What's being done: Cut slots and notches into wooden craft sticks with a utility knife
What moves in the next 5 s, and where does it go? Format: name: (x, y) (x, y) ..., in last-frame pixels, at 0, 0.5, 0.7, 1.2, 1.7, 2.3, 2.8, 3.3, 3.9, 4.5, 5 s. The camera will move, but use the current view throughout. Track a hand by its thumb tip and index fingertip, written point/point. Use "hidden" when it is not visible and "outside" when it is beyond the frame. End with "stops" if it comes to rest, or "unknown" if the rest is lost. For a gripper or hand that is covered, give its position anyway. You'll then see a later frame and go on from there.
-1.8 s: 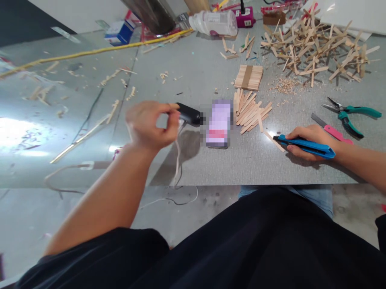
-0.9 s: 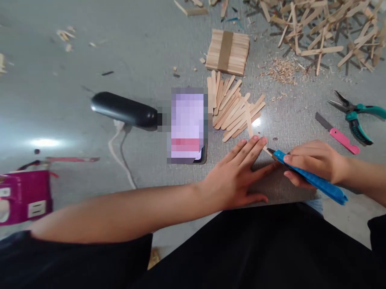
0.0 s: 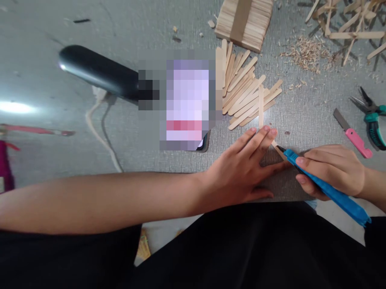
blue utility knife: (322, 184) (320, 183) (319, 182) (320, 183) (320, 185) (325, 189) (334, 176) (340, 175) (339, 181) (323, 185) (322, 187)
left hand: (272, 194)/(292, 154) (272, 194)/(290, 156) (271, 193)/(289, 157) (271, 193)/(290, 154) (270, 193)/(290, 155) (270, 193)/(289, 154) (270, 194)/(284, 155) (273, 192)/(278, 157) stops
right hand: (300, 175)/(295, 173) (299, 172)/(295, 169) (299, 172)/(294, 172) (298, 173)/(294, 174) (300, 174)/(296, 175) (303, 176)/(300, 175) (307, 168)/(301, 164) (311, 166)/(306, 161) (311, 173)/(306, 171) (307, 179)/(296, 174) unknown

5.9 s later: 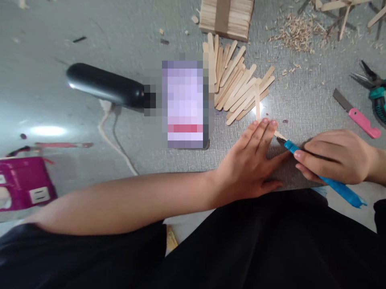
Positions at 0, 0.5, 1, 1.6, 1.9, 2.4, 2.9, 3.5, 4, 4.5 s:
blue utility knife: (318, 170) (321, 171) (327, 164) (327, 161) (329, 158) (321, 160) (321, 156) (324, 163) (322, 162) (321, 162)
left hand: (281, 182)/(291, 144) (279, 185)/(291, 145) (276, 184)/(291, 148) (273, 184)/(290, 151) (275, 186)/(289, 150) (272, 181)/(288, 149) (276, 182)/(294, 143) (280, 186)/(285, 145) (282, 189)/(289, 140) (280, 189)/(291, 137)
right hand: (300, 160)/(300, 162) (300, 161)/(300, 160) (301, 156)/(304, 152) (303, 156)/(302, 151) (304, 154)/(301, 150) (303, 155)/(301, 154) (301, 155)/(300, 150) (300, 154)/(298, 153) (303, 155)/(298, 156) (302, 154)/(298, 152)

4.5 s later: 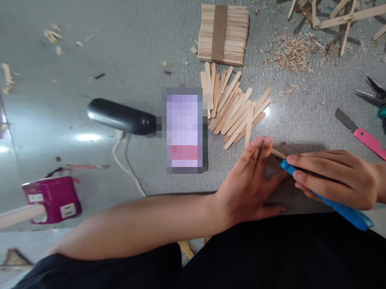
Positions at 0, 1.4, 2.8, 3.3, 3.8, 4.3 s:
blue utility knife: (323, 193) (326, 192) (327, 192) (327, 192) (328, 193) (331, 196)
right hand: (302, 181)/(298, 179) (305, 181)/(302, 179) (305, 180)/(301, 179) (306, 179)/(300, 180) (309, 183)/(300, 181) (315, 186)/(300, 183)

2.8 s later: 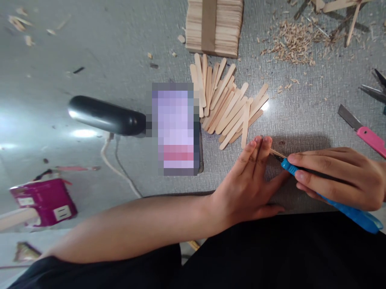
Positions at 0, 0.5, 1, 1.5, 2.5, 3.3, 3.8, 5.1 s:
blue utility knife: (328, 195) (328, 195) (328, 197) (331, 200) (336, 204) (336, 195) (346, 199) (339, 197)
wooden craft stick: (277, 153) (277, 153) (277, 153) (278, 154) (279, 154) (285, 150) (287, 155) (280, 164)
left hand: (282, 210)/(291, 157) (282, 210)/(292, 157) (282, 209)/(290, 157) (282, 210)/(289, 158) (283, 209)/(291, 159) (279, 199)/(298, 161) (273, 193)/(297, 173) (266, 202)/(280, 180)
right hand: (305, 182)/(301, 181) (306, 181)/(300, 182) (309, 185)/(299, 183) (315, 188)/(300, 185) (322, 190)/(305, 187) (311, 182)/(310, 182) (319, 189)/(314, 191) (314, 184)/(299, 180)

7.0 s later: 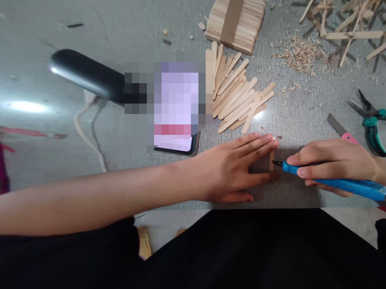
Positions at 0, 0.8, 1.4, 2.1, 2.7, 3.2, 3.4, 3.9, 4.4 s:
blue utility knife: (333, 181) (333, 171) (337, 161) (333, 161) (333, 157) (331, 156) (333, 155) (333, 173) (335, 177)
right hand: (307, 177)/(298, 177) (310, 178)/(300, 174) (315, 172)/(306, 162) (308, 172)/(297, 162) (308, 167)/(295, 162) (308, 167)/(296, 158) (309, 167)/(298, 160) (305, 172)/(299, 169) (301, 171)/(302, 163)

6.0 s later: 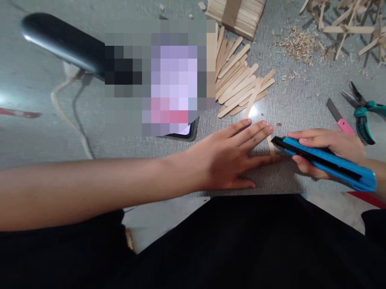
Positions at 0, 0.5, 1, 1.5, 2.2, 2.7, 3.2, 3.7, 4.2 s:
right hand: (292, 161)/(290, 146) (291, 157)/(290, 143) (291, 159)/(295, 154) (294, 156)/(294, 147) (291, 155)/(290, 147) (293, 161)/(296, 156) (293, 163)/(296, 158) (292, 160)/(294, 155) (293, 157)/(295, 148)

